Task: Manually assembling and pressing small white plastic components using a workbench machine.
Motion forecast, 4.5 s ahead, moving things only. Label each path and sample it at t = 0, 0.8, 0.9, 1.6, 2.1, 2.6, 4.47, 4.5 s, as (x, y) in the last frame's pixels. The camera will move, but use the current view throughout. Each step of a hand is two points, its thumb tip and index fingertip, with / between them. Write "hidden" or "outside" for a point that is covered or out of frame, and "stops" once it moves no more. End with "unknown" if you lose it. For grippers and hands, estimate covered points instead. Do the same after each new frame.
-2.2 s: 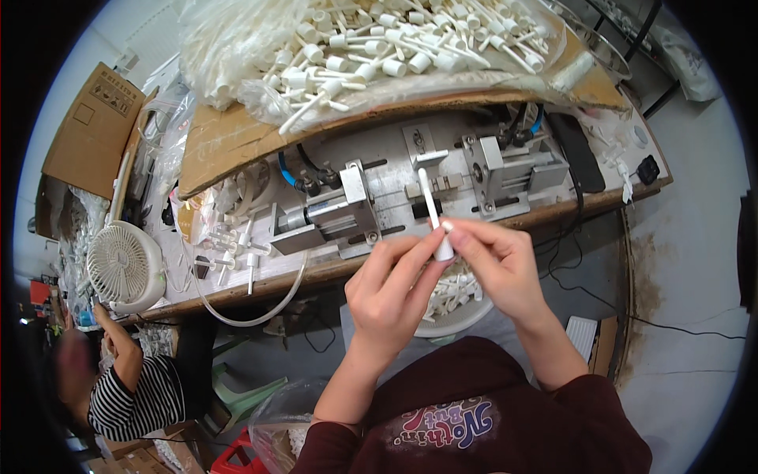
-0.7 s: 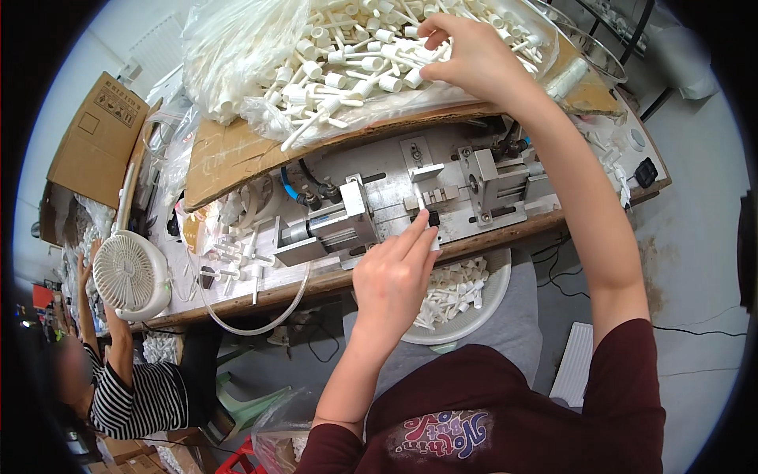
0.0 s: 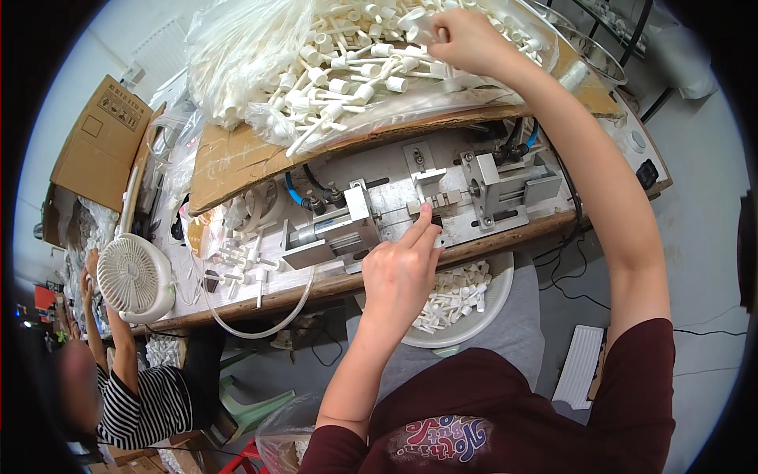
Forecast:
handful of white plastic applicators: (419, 28) (514, 218) (552, 199) (541, 255) (493, 269) (518, 265) (449, 218) (440, 221)
white plastic applicator: hidden (441, 261) (438, 257) (425, 207) (429, 232) hidden hidden hidden
white plastic applicator: hidden hidden hidden hidden (470, 271) (424, 205) hidden hidden
left hand: (438, 250)/(432, 234) (435, 282)/(434, 243) (447, 295)/(432, 255) (440, 249)/(434, 229) (472, 298)/(474, 264) (439, 250)/(434, 229) (443, 291)/(442, 273) (444, 301)/(444, 283)
right hand: (433, 51)/(442, 48) (478, 226)/(477, 209) (507, 187)/(509, 179) (498, 231)/(512, 216) (480, 252)/(472, 219) (495, 242)/(514, 238) (455, 250)/(455, 233) (452, 250)/(451, 236)

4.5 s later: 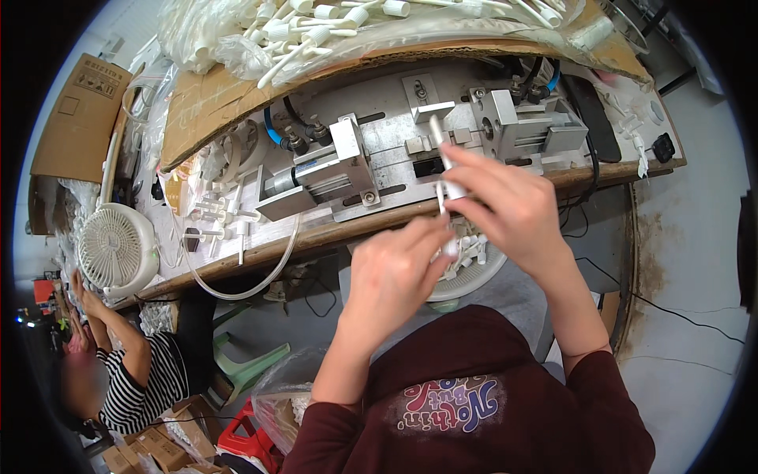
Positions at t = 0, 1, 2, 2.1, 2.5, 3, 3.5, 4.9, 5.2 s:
handful of white plastic applicators: (447, 164) (436, 206) hidden hidden hidden hidden hidden hidden hidden
handful of white plastic applicators: hidden hidden hidden hidden (292, 43) outside (352, 17) (474, 193) (484, 249)
left hand: (447, 257)/(447, 236) (433, 304)/(432, 283) (425, 298)/(430, 278) (425, 298)/(430, 277) (427, 300)/(432, 274) (427, 301)/(432, 276) (428, 302)/(432, 275) (455, 259)/(424, 205) (464, 255)/(456, 223)
right hand: (459, 199)/(458, 181) (441, 241)/(446, 215) (319, 59)/(308, 27) (294, 47)/(281, 12) (311, 41)/(313, 17) (381, 6)/outside (396, 5)/outside (482, 219)/(460, 181) (479, 255)/(467, 224)

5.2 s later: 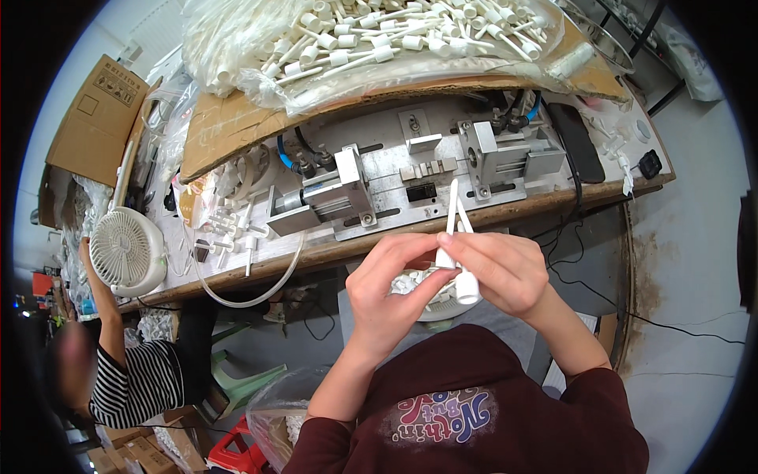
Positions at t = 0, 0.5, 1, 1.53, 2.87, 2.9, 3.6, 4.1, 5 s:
handful of white plastic applicators: (465, 261) (493, 241) (490, 242) (492, 242) (489, 211) (486, 212) (420, 181) (417, 173) hidden
white plastic applicator: (449, 231) (416, 183) (417, 173) (417, 172) hidden hidden hidden hidden hidden
white plastic applicator: hidden hidden hidden hidden (417, 169) (417, 169) (440, 295) hidden hidden
left hand: (449, 267)/(440, 238) (425, 223)/(429, 203) (424, 219)/(427, 199) (427, 224)/(427, 199) (432, 216)/(427, 202) (432, 215)/(427, 201) (444, 317)/(443, 294) (461, 317)/(459, 296) (452, 331)/(451, 317)
right hand: (462, 267)/(449, 237) (485, 246)/(479, 228) (487, 244)/(484, 228) (484, 240)/(493, 229) (482, 239)/(485, 219) (482, 240)/(481, 221) (440, 225)/(435, 210) (431, 217)/(429, 202) (412, 25)/(409, 15)

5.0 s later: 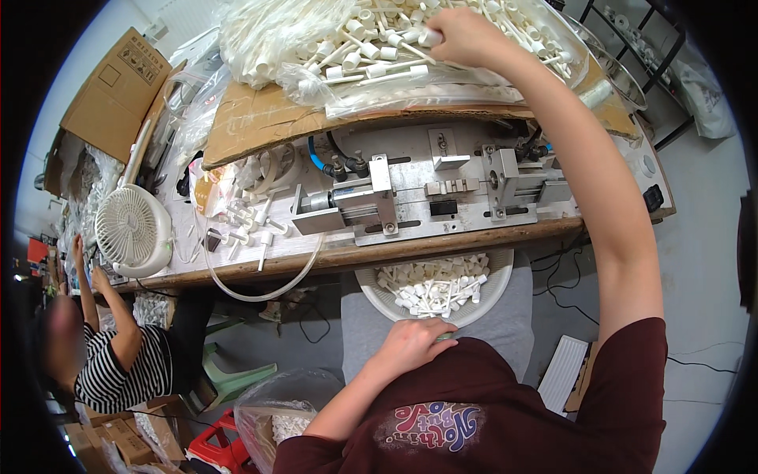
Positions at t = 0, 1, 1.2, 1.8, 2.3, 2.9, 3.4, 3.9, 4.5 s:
handful of white plastic applicators: (429, 38) (490, 234) (503, 232) (504, 243) (495, 246) (505, 242) (525, 215) (488, 227) (441, 205)
white plastic applicator: hidden (453, 245) (442, 217) (437, 187) (438, 187) hidden hidden hidden hidden
white plastic applicator: hidden hidden hidden hidden hidden (441, 217) (438, 188) (438, 187) (446, 279)
left hand: (454, 343)/(453, 330) (456, 280)/(455, 254) (448, 254)/(447, 232) (448, 234)/(445, 216) (448, 240)/(449, 214) (448, 249)/(446, 225) (448, 234)/(447, 216) (446, 232)/(445, 213) (446, 306)/(451, 283)
right hand: (443, 46)/(441, 36) (473, 217)/(473, 219) (501, 226)/(500, 217) (514, 229)/(508, 233) (503, 232)/(493, 237) (512, 233)/(505, 218) (570, 221)/(527, 190) (480, 263)/(488, 231) (453, 242)/(450, 226)

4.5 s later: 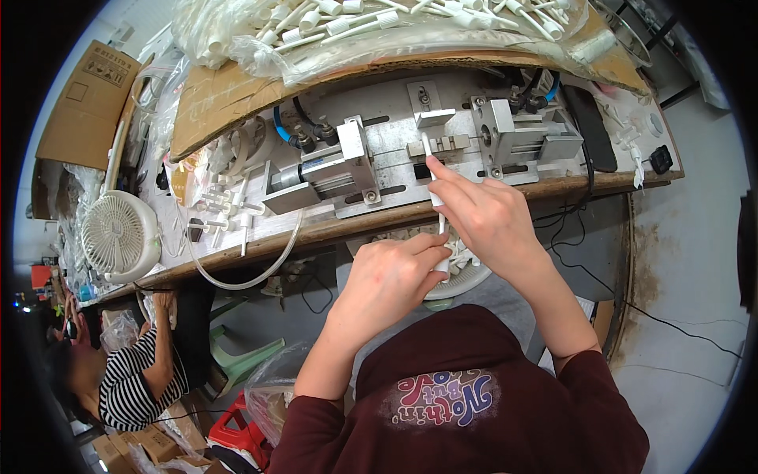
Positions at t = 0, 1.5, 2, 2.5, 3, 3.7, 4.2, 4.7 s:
handful of white plastic applicators: (431, 166) (430, 268) hidden hidden hidden hidden hidden hidden
handful of white plastic applicators: hidden hidden outside (475, 156) (420, 200) (362, 207) (389, 199) (388, 225)
white plastic applicator: hidden hidden hidden hidden (446, 214) (427, 152) (424, 147) (437, 190)
left hand: (443, 279)/(447, 253) (380, 7)/(389, 0) outside (488, 167)/(483, 183) (435, 198)/(444, 203) (375, 188)/(397, 199) (361, 187)/(406, 199) (410, 231)/(400, 206)
right hand: (448, 207)/(443, 190) (437, 292)/(433, 276) (447, 291)/(445, 268) (473, 235)/(497, 209) (457, 249)/(453, 216) (452, 203)/(438, 182) (451, 204)/(446, 193) (443, 233)/(447, 209)

